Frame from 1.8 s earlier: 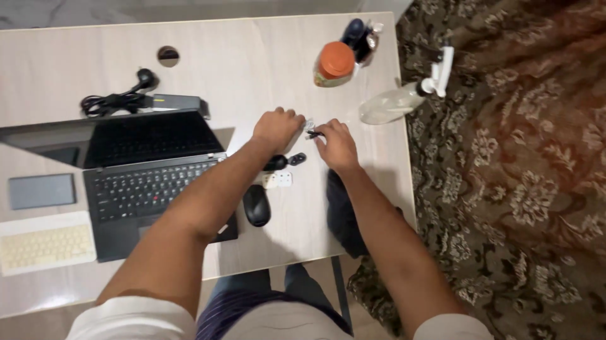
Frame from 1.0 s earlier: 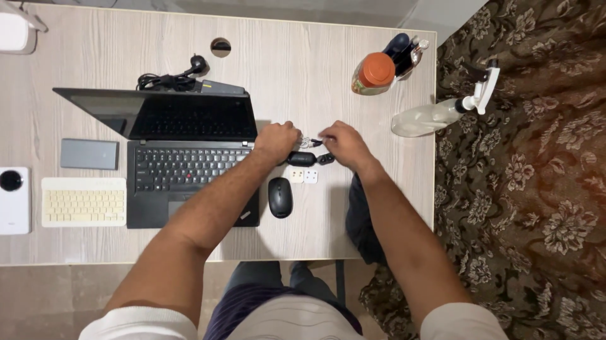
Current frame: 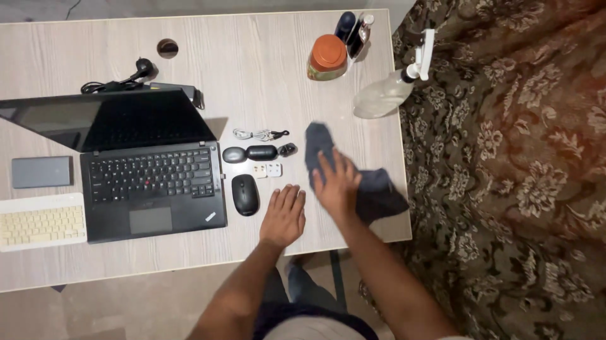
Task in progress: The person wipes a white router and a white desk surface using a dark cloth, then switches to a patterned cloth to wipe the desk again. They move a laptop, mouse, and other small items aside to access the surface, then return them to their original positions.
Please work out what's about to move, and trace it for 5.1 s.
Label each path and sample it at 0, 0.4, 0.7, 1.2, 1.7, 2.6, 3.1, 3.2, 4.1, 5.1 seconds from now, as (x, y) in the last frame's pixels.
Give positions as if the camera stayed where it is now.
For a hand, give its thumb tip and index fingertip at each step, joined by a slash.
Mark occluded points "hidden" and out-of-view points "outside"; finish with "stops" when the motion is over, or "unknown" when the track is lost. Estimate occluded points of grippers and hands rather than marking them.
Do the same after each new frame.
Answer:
dark blue-grey cloth: (348, 179) (374, 182) (347, 185) (393, 179) (334, 201) (279, 236) (369, 215) (392, 207) (267, 246) (258, 263)
left hand: (301, 213)/(301, 192) (301, 212)/(302, 192) (300, 212)/(302, 191) (301, 213)/(303, 193) (295, 218)/(298, 207) (248, 249)/(251, 240) (311, 237)/(314, 216) (310, 235)/(314, 214) (218, 284)/(223, 262) (216, 285)/(222, 263)
right hand: (316, 173)/(321, 153) (354, 173)/(364, 159) (323, 182)/(331, 164) (377, 159)/(395, 150) (306, 193)/(319, 175) (258, 250)/(271, 228) (361, 210)/(378, 200) (386, 202)/(404, 195) (244, 260)/(257, 240) (234, 283)/(241, 250)

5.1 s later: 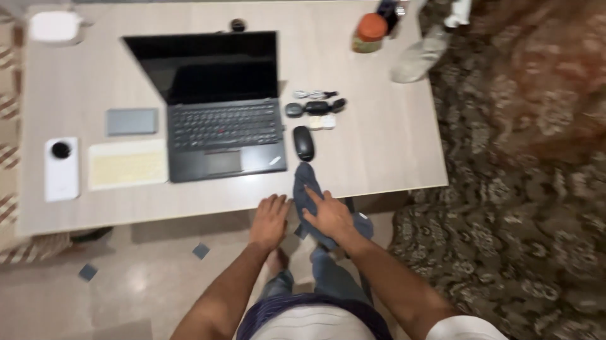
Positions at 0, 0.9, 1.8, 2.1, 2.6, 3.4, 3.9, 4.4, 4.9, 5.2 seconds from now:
dark blue-grey cloth: (316, 206) (415, 139) (352, 183) (303, 221) (238, 230) (286, 262) (300, 301) (256, 329) outside outside
left hand: (284, 220)/(289, 199) (372, 163)/(368, 143) (331, 177)/(335, 161) (269, 216)/(267, 213) (225, 221)/(225, 223) (267, 281)/(253, 259) (255, 302)/(245, 288) outside/(242, 317) outside outside
right hand: (304, 212)/(307, 186) (399, 126)/(414, 112) (337, 185)/(347, 168) (298, 234)/(288, 213) (249, 235)/(255, 200) (310, 251)/(307, 244) (344, 301)/(338, 286) outside/(274, 307) outside (259, 329)/(261, 320)

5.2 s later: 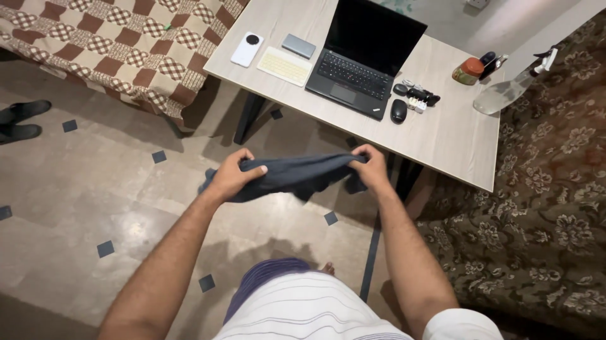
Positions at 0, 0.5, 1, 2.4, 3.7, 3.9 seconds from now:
dark blue-grey cloth: (292, 177) (293, 179) (319, 192) (312, 182) (304, 174) (297, 171)
left hand: (265, 169)/(253, 165) (257, 140)/(251, 144) (313, 162)/(309, 155) (322, 174)/(320, 148) (278, 114)/(278, 119) (248, 108)/(253, 118)
right hand: (349, 162)/(354, 156) (347, 175)/(352, 175) (327, 177)/(325, 160) (331, 140)/(322, 140) (317, 171)/(318, 163) (321, 166)/(318, 161)

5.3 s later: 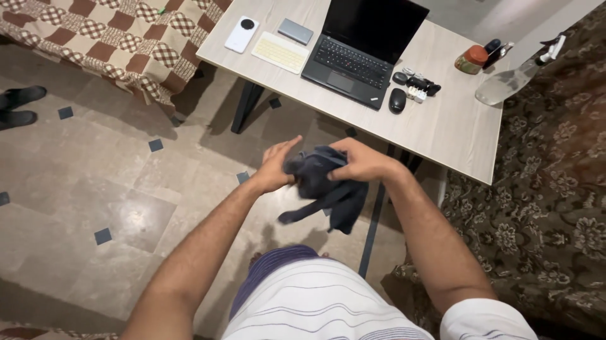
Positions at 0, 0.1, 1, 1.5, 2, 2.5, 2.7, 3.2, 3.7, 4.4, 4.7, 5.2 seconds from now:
dark blue-grey cloth: (327, 184) (318, 188) (267, 161) (226, 147) (191, 116) (138, 50) (101, 39) outside outside outside outside outside
left hand: (293, 182)/(297, 142) (297, 177)/(297, 157) (235, 150)/(227, 141) (189, 138)/(174, 132) (165, 90)/(174, 93) (125, 39)/(125, 36) (90, 38)/(89, 33) outside outside outside outside outside
right hand: (330, 176)/(320, 164) (334, 171)/(326, 162) (302, 127)/(297, 125) (268, 102)/(272, 107) (199, 67)/(210, 71) (157, 58)/(136, 53) (107, 26)/outside outside outside outside outside outside

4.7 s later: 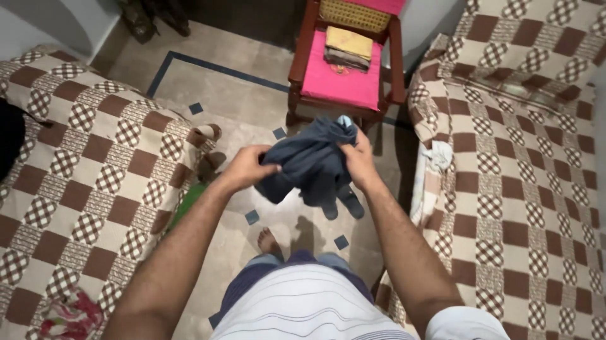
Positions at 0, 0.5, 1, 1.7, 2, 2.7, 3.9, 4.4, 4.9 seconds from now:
dark blue-grey cloth: (311, 162) (273, 90) (282, 45) outside outside outside outside (250, 7) (252, 18)
left hand: (279, 169)/(281, 156) (239, 66)/(235, 65) (251, 20)/(243, 26) outside (277, 6)/outside outside outside (251, 2)/outside outside
right hand: (338, 138)/(338, 122) (307, 82)/(305, 65) (313, 19)/(309, 13) outside outside outside outside outside outside/(288, 3)

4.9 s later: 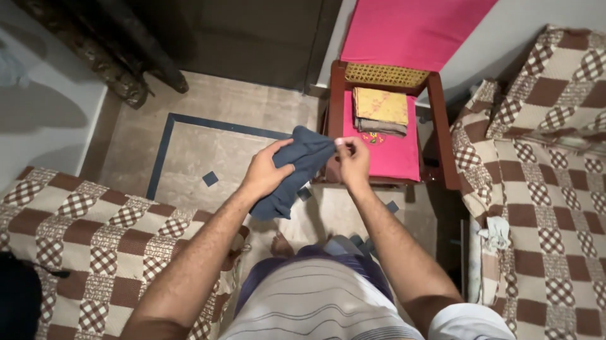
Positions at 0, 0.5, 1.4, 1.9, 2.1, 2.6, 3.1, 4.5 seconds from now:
dark blue-grey cloth: (295, 168) (336, 149) (335, 148) (335, 142) (335, 140) (335, 140) hidden hidden
left hand: (291, 168)/(291, 140) (333, 137)/(323, 102) (329, 150)/(330, 134) (319, 147)/(311, 134) (299, 154)/(290, 143) (224, 273)/(207, 269) outside outside
right hand: (338, 141)/(338, 143) (362, 158)/(341, 159) (346, 162)/(356, 149) (349, 143)/(349, 134) (328, 142)/(325, 133) (241, 231)/(231, 228) outside outside

